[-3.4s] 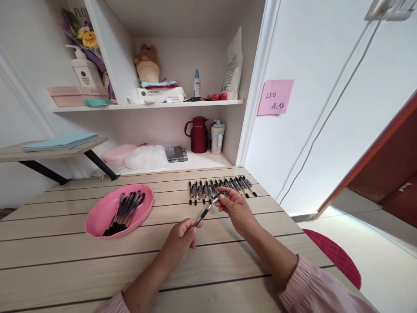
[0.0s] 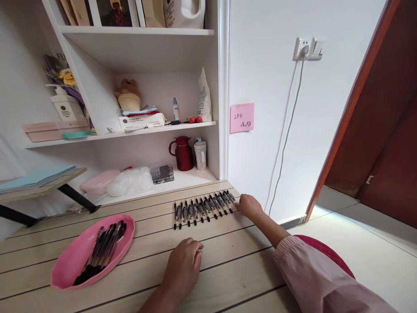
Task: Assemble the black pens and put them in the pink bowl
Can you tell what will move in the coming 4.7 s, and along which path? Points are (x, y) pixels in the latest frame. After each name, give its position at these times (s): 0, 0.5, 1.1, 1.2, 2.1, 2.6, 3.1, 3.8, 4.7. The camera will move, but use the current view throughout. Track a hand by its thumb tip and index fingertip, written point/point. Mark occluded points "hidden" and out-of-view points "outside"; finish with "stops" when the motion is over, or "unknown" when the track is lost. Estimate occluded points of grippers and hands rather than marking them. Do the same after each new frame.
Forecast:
black pen: (231, 199) (231, 196) (190, 230) (188, 231) (197, 225) (205, 232) stops
small silver pen tip: hidden hidden hidden hidden hidden (212, 207) (211, 214) stops
left hand: (199, 252)/(205, 254) (199, 253)/(206, 256) (195, 227)/(196, 232) (194, 228)/(194, 233) (201, 233)/(205, 242) (209, 242)/(211, 250) stops
right hand: (237, 204)/(239, 205) (238, 204)/(238, 205) (211, 225)/(213, 229) (227, 208)/(227, 209) (233, 201)/(231, 199) (213, 207)/(213, 205) (212, 212)/(211, 209) (211, 217)/(213, 218) (211, 216)/(210, 216)

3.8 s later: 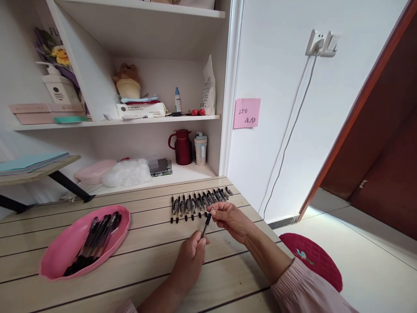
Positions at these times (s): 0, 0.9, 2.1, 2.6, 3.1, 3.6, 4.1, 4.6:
clear pen cap with black clip: (229, 190) (229, 190) (229, 190) (224, 191) (220, 191) (215, 191) (212, 201) (206, 211)
right hand: (210, 213)/(212, 214) (210, 212)/(208, 212) (211, 213)/(210, 213) (228, 188)/(229, 189) unknown

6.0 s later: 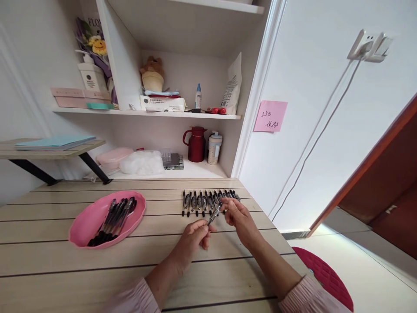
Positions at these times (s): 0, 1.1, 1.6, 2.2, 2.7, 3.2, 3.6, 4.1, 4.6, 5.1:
black pen: hidden (238, 202) (237, 202) (190, 213) (194, 212) (211, 218) (213, 219) stops
small silver pen tip: hidden hidden hidden hidden hidden (228, 196) (224, 202) (223, 207) stops
left hand: (210, 226)/(217, 229) (192, 231)/(196, 232) (195, 233)/(198, 236) (198, 210)/(197, 214) (200, 214)/(202, 222) (213, 225)/(213, 235) (214, 226)/(214, 237) stops
right hand: (231, 203)/(223, 202) (248, 204)/(247, 209) (243, 207)/(244, 210) (223, 206)/(224, 209) (241, 201)/(241, 196) (229, 199)/(228, 197) (226, 201)/(225, 199) (224, 204)/(223, 200) (221, 207)/(223, 210) (223, 205)/(224, 209)

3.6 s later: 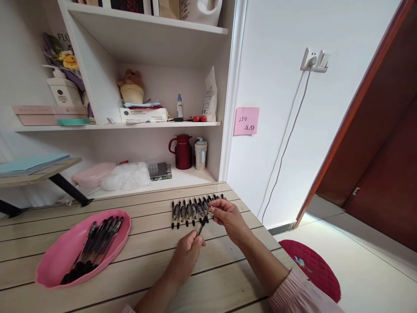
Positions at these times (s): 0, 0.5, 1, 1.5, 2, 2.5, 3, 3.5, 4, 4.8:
small silver pen tip: (209, 210) (209, 215) (208, 217) (208, 215) (209, 216) (209, 219) (209, 216) (208, 215) (205, 214) hidden
clear pen cap with black clip: hidden (223, 199) (223, 199) (223, 199) (223, 199) (223, 199) (223, 199) (226, 198) (228, 197) (208, 210)
right hand: (211, 209)/(210, 207) (209, 212)/(209, 208) (207, 215)/(210, 218) (209, 213)/(210, 217) (209, 214)/(208, 215) (208, 216)/(212, 219) (209, 215)/(208, 217) (222, 197)/(221, 200) (227, 202)/(228, 201) (206, 212)/(207, 208)

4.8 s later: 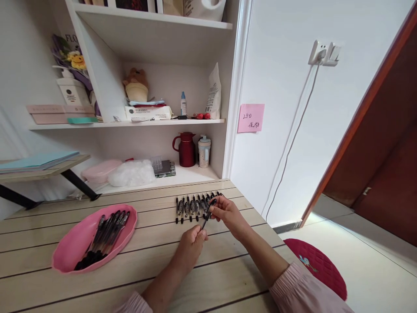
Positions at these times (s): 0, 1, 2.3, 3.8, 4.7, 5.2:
black pen: (205, 221) (165, 202) hidden hidden hidden hidden
clear pen cap with black clip: (212, 205) (171, 192) hidden hidden hidden hidden
black pen: hidden hidden (212, 195) (199, 226) stops
small silver pen tip: hidden hidden hidden (210, 205) (206, 212) (205, 215)
left hand: (206, 231)/(207, 242) (159, 216)/(162, 216) (194, 226)/(195, 223) (201, 232)/(203, 241) (202, 234)/(204, 242) (202, 234)/(204, 244)
right hand: (210, 207)/(211, 204) (218, 204)/(216, 208) (221, 209)/(221, 213) (211, 205)/(211, 205) (207, 212)/(205, 211) (204, 213)/(210, 218)

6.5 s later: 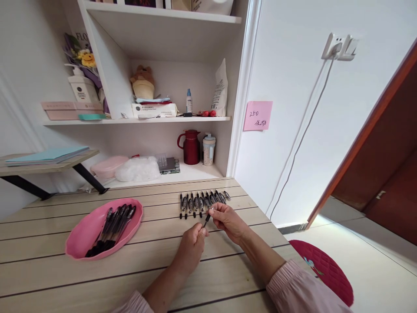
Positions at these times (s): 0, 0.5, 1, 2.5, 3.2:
black pen: (205, 223) (205, 222) (204, 219) (199, 218) (132, 205)
clear pen cap with black clip: (226, 195) (226, 195) (225, 194) (202, 206) (136, 196)
left hand: (205, 229)/(207, 238) (205, 230)/(207, 239) (204, 228)/(206, 236) (200, 223)/(202, 231) (132, 212)/(133, 214)
right hand: (210, 211)/(213, 212) (210, 212)/(211, 213) (226, 194)/(227, 192) (197, 208)/(200, 207) (223, 193)/(224, 199)

